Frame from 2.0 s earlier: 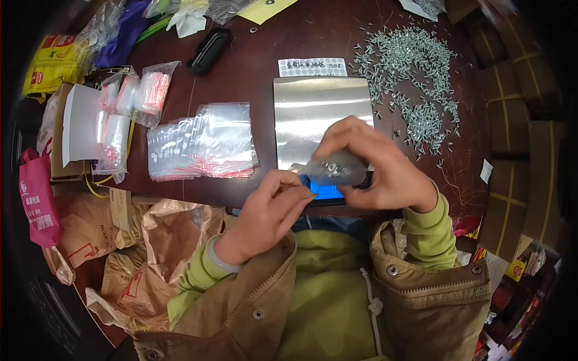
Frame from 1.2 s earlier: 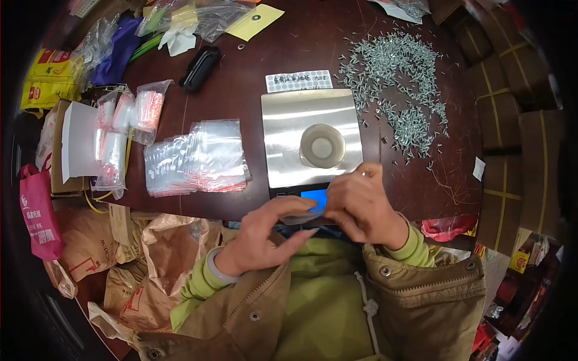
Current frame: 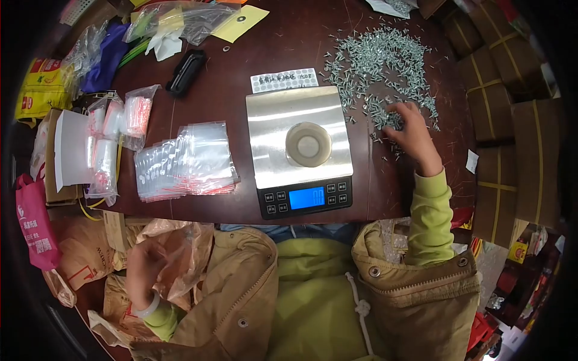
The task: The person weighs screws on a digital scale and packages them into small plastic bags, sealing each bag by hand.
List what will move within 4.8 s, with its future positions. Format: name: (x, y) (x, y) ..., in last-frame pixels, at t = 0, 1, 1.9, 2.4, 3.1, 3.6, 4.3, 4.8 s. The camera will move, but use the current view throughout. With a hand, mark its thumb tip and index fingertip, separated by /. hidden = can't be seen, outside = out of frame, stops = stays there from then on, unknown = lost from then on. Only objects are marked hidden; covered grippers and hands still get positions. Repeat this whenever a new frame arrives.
small clear zip bag: hidden hidden (227, 158) (234, 161) (233, 177) (307, 241) (253, 207) (247, 193)
handful of silver screws: (392, 120) (299, 143) stops
left hand: (164, 262)/(161, 255) (223, 204)/(217, 196) (210, 179)/(219, 163) (214, 187)/(225, 167) (206, 189)/(220, 164) (285, 230)/(273, 228) (240, 214)/(223, 225) (239, 215)/(232, 216)
right hand: (386, 131)/(390, 107) (320, 133)/(314, 124) (356, 121)/(347, 131) (310, 145)/(315, 138) (306, 147)/(308, 142) (289, 220)/(289, 219) (299, 143)/(301, 138) (342, 110)/(333, 129)

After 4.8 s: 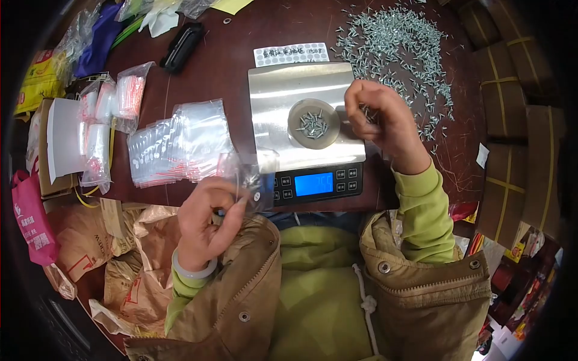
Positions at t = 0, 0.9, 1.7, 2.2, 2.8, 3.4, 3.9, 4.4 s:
small clear zip bag: (247, 180) (272, 173) (290, 177) (300, 210) (203, 213) hidden hidden hidden
handful of silver screws: hidden hidden hidden hidden (397, 106) (379, 95) (313, 124) (313, 124)
left hand: (239, 206)/(231, 208) (271, 195)/(271, 189) (268, 196)/(266, 194) (294, 231)/(297, 222) (181, 234)/(176, 230) (201, 204)/(196, 188) (217, 166)/(222, 159) (189, 165)/(196, 153)
right hand: (360, 90)/(349, 110) (318, 161)/(315, 109) (319, 179)/(319, 155) (302, 234)/(315, 224) (396, 121)/(396, 85) (370, 102)/(363, 93) (386, 105)/(388, 78) (396, 94)/(392, 85)

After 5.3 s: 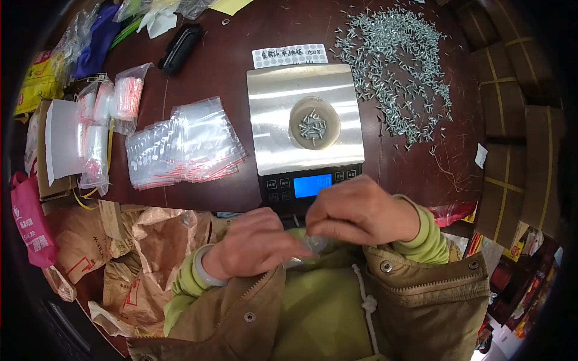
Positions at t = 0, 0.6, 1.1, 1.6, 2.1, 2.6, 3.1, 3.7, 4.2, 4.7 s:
clear plastic cup: (313, 124) (313, 124) (313, 124) (313, 124) (317, 122) (313, 181) (310, 128) stops
small clear zip bag: (305, 247) (257, 179) (264, 192) (271, 189) (277, 187) (283, 184) (289, 178) (294, 206) (300, 213) (262, 218)
handful of silver screws: (312, 126) (312, 126) (312, 126) (312, 126) (313, 127) (298, 155) (281, 184) hidden hidden hidden
left hand: (302, 261)/(302, 246) (253, 215)/(234, 213) (266, 216)/(264, 211) (273, 215)/(265, 210) (272, 213)/(269, 208) (286, 202)/(293, 195) (273, 200)/(268, 195) (286, 212)/(287, 206) (293, 227)/(295, 221) (226, 225)/(225, 223)
right hand: (315, 230)/(314, 220) (392, 147)/(387, 152) (332, 136)/(336, 108) (382, 129)/(391, 125) (331, 144)/(344, 95) (325, 206)/(292, 168) (320, 172)/(321, 119) (298, 213)/(315, 200) (302, 232)/(320, 223) (336, 170)/(339, 148)

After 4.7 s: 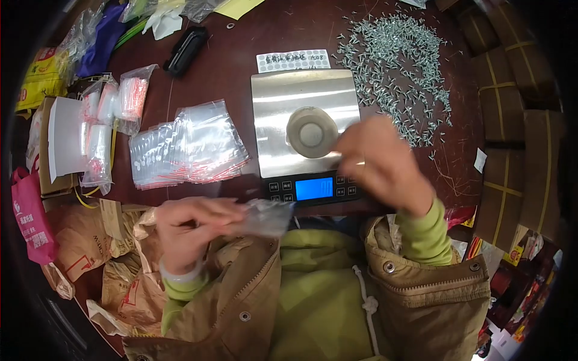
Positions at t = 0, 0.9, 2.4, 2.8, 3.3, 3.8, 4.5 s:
digital scale: (308, 136) (308, 136) (286, 138) (289, 138) (311, 134) stops
left hand: (230, 225)/(229, 223) (191, 203)/(186, 186) (250, 194)/(226, 147) (282, 215)/(233, 146) (299, 214)/(258, 140) (273, 203)/(239, 140) (233, 191)/(211, 146)
right hand: (337, 173)/(340, 152) (388, 71)/(393, 86) (344, 127)/(342, 90) (345, 62)/(346, 43) (383, 78)/(392, 81) (412, 71)/(412, 78) (317, 107)/(318, 115)

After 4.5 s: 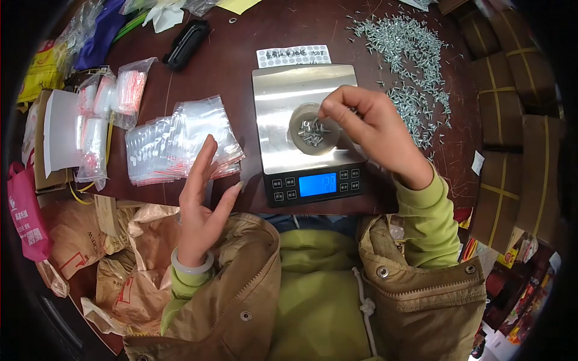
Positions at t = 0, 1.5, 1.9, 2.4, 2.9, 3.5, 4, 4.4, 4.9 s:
clear plastic cup: (313, 129) (313, 129) (313, 129) (313, 129) (309, 130) (321, 135) (325, 114) (334, 115) (334, 115)
small clear zip bag: hidden (233, 146) (300, 221) (307, 221) (282, 191) (297, 157) (285, 169) (291, 172) (334, 216)
handful of silver screws: (312, 133) (312, 133) (312, 133) (312, 133) (311, 130) (300, 153) (287, 178) (294, 178) hidden
left hand: (232, 188)/(211, 141) (218, 166)/(224, 152) (291, 223)/(288, 211) (293, 227)/(275, 229) (277, 209)/(276, 205) (296, 179)/(302, 173) (283, 195)/(285, 188) (284, 194)/(284, 191) (314, 222)/(315, 218)
right hand: (322, 105)/(322, 112) (371, 131)/(349, 141) (308, 213)/(297, 196) (332, 186)/(326, 189) (332, 131)/(330, 102) (356, 134)/(336, 106) (328, 95)/(341, 101) (375, 99)/(368, 107) (350, 217)/(354, 211)

